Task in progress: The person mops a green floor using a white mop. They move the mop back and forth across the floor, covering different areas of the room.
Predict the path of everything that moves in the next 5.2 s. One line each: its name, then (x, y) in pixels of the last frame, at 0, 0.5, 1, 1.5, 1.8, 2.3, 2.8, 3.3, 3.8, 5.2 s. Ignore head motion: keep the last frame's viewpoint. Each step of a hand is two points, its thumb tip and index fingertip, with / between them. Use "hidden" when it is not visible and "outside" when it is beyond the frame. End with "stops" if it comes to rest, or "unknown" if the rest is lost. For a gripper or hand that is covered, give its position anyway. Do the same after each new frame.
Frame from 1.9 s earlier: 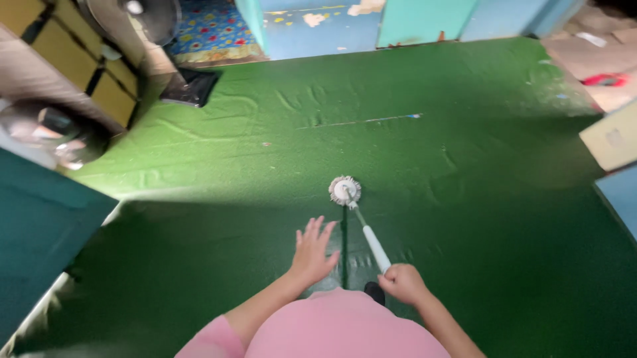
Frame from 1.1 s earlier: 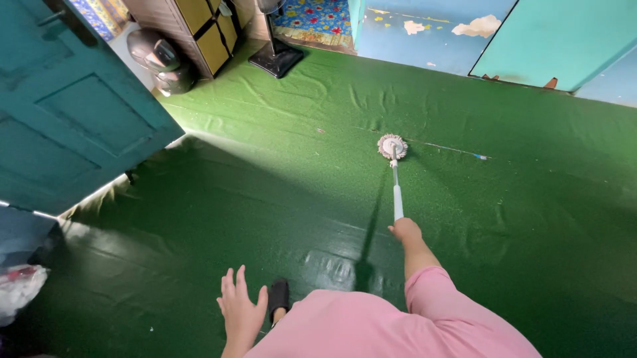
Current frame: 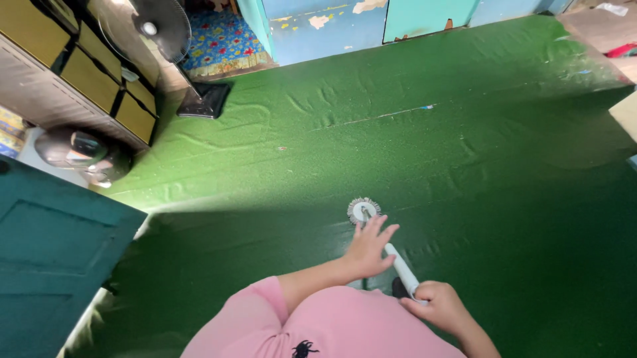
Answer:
white spin mop: (382, 239) (374, 198) (373, 149) (364, 177) (379, 205) (377, 264) (370, 225) (374, 174) (365, 184) (369, 204)
left hand: (392, 257)/(395, 226) (352, 256)/(341, 226) (325, 302)/(296, 293) (325, 288)/(299, 272) (345, 263)/(328, 238) (376, 276)/(378, 242) (346, 282)/(335, 251) (325, 319)/(296, 304) (325, 306)/(298, 287) (316, 310)/(290, 282)
right hand: (406, 304)/(425, 314) (389, 256)/(402, 256) (398, 199)/(403, 195) (371, 234)/(380, 232) (391, 264)/(405, 261) (406, 324)/(429, 343) (385, 282)/(402, 286) (415, 226)/(418, 219) (383, 242)/(386, 237) (391, 266)/(399, 266)

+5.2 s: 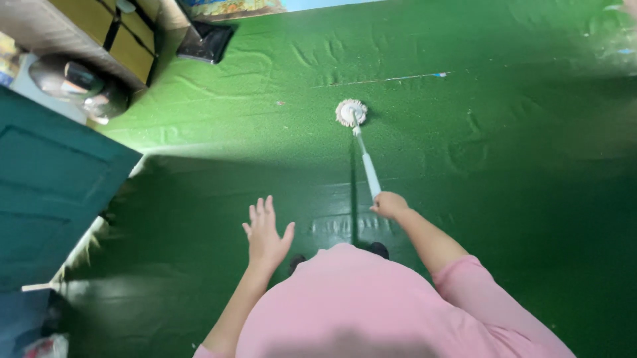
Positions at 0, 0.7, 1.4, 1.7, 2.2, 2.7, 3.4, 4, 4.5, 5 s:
white spin mop: (362, 146) (403, 152) (421, 205) (388, 267) (363, 258) (380, 211) (369, 244) outside outside (292, 302)
left hand: (292, 227)/(269, 198) (357, 246)/(331, 222) (365, 273)/(356, 234) (323, 332)/(318, 292) outside/(230, 340) outside/(248, 347) outside outside outside outside
right hand: (373, 209)/(380, 210) (423, 221)/(428, 217) (439, 281)/(447, 286) (382, 351)/(396, 356) (370, 314)/(380, 314) (401, 260)/(413, 257) (368, 309)/(378, 306) outside outside outside/(339, 357)

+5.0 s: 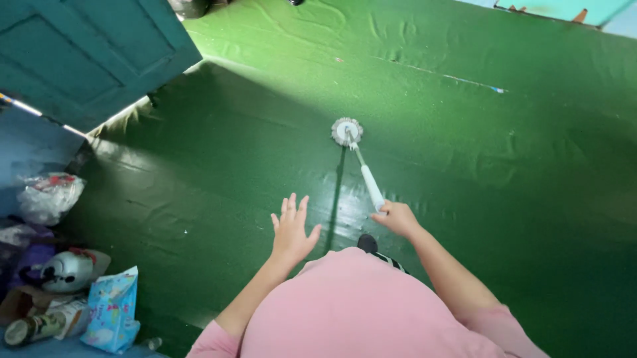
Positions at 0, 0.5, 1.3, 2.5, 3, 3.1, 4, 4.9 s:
white spin mop: (360, 158) (358, 104) (356, 176) (324, 101) (337, 117) (342, 123) (348, 160) (358, 120)
left hand: (318, 229)/(306, 198) (295, 214)/(269, 195) (338, 208)/(334, 177) (251, 235)/(219, 220) (281, 208)/(259, 184) (292, 200)/(275, 174) (311, 199)/(304, 170) (307, 210)/(281, 192)
right hand: (372, 218)/(381, 217) (376, 149)/(381, 145) (367, 235)/(384, 244) (343, 141)/(349, 139) (348, 164)/(356, 165) (354, 168)/(361, 171) (365, 201)/(376, 208) (386, 189)/(387, 186)

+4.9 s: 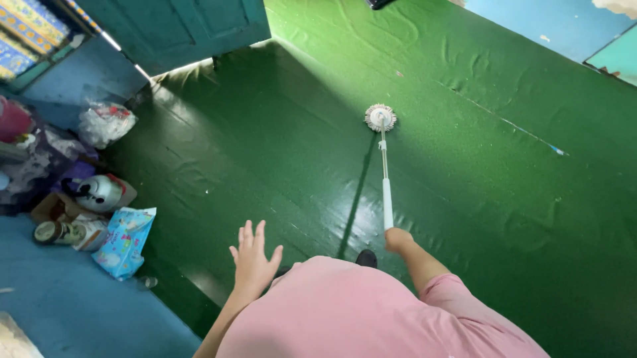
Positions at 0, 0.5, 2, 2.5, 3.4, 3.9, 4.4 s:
white spin mop: (385, 165) (379, 207) (469, 294) (500, 325) outside (525, 309) outside
left hand: (280, 250)/(263, 222) (306, 277)/(310, 244) outside/(392, 340) outside/(449, 352) outside outside outside/(479, 357)
right hand: (389, 246)/(392, 244) (367, 289)/(376, 293) (422, 347)/(437, 350) outside outside outside outside

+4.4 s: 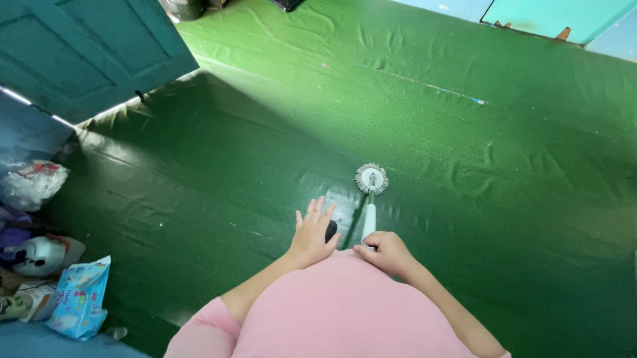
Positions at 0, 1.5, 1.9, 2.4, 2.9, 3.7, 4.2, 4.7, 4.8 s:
white spin mop: (371, 199) (403, 167) (408, 188) (420, 159) (407, 207) (421, 185) (412, 186) (413, 174) (406, 182)
left hand: (336, 238)/(334, 205) (315, 186)/(305, 152) (329, 188)/(321, 151) (341, 180)/(333, 139) (374, 187)/(374, 145) (367, 191)/(368, 150) (341, 195)/(336, 156) (336, 196)/(329, 157) (344, 197)/(338, 157)
right hand: (359, 251)/(369, 255) (391, 230)/(398, 235) (397, 221)/(409, 231) (398, 209)/(409, 214) (397, 254)/(410, 261) (409, 241)/(417, 240) (396, 222)/(409, 230) (392, 209)/(404, 213) (382, 210)/(396, 216)

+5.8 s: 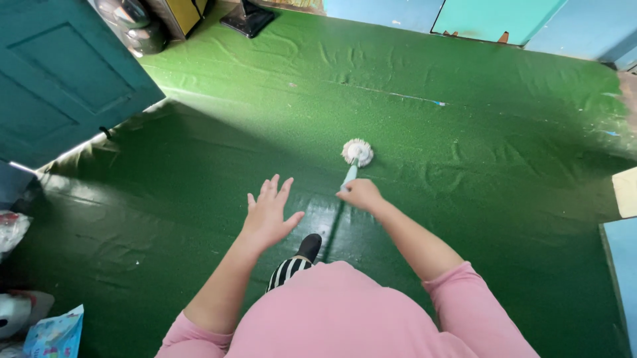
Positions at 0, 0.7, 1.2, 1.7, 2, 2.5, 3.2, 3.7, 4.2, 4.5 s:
white spin mop: (354, 166) (345, 168) (311, 205) (325, 179) (306, 198) (262, 177) (267, 154) (287, 154) (287, 165) (259, 192)
left hand: (300, 215)/(290, 180) (303, 217)/(297, 181) (270, 233)/(260, 198) (255, 235)/(245, 200) (261, 221)/(254, 190) (263, 213)/(274, 212) (267, 196)/(267, 183) (283, 184)/(293, 171) (287, 194)/(286, 183) (254, 247)/(273, 226)
right hand: (340, 195)/(352, 198) (342, 217)/(351, 217) (299, 255)/(316, 257) (320, 227)/(330, 228) (297, 243)/(313, 246) (235, 214)/(251, 219) (254, 189)/(267, 190) (273, 181)/(286, 180) (279, 194)/(294, 191) (236, 238)/(258, 236)

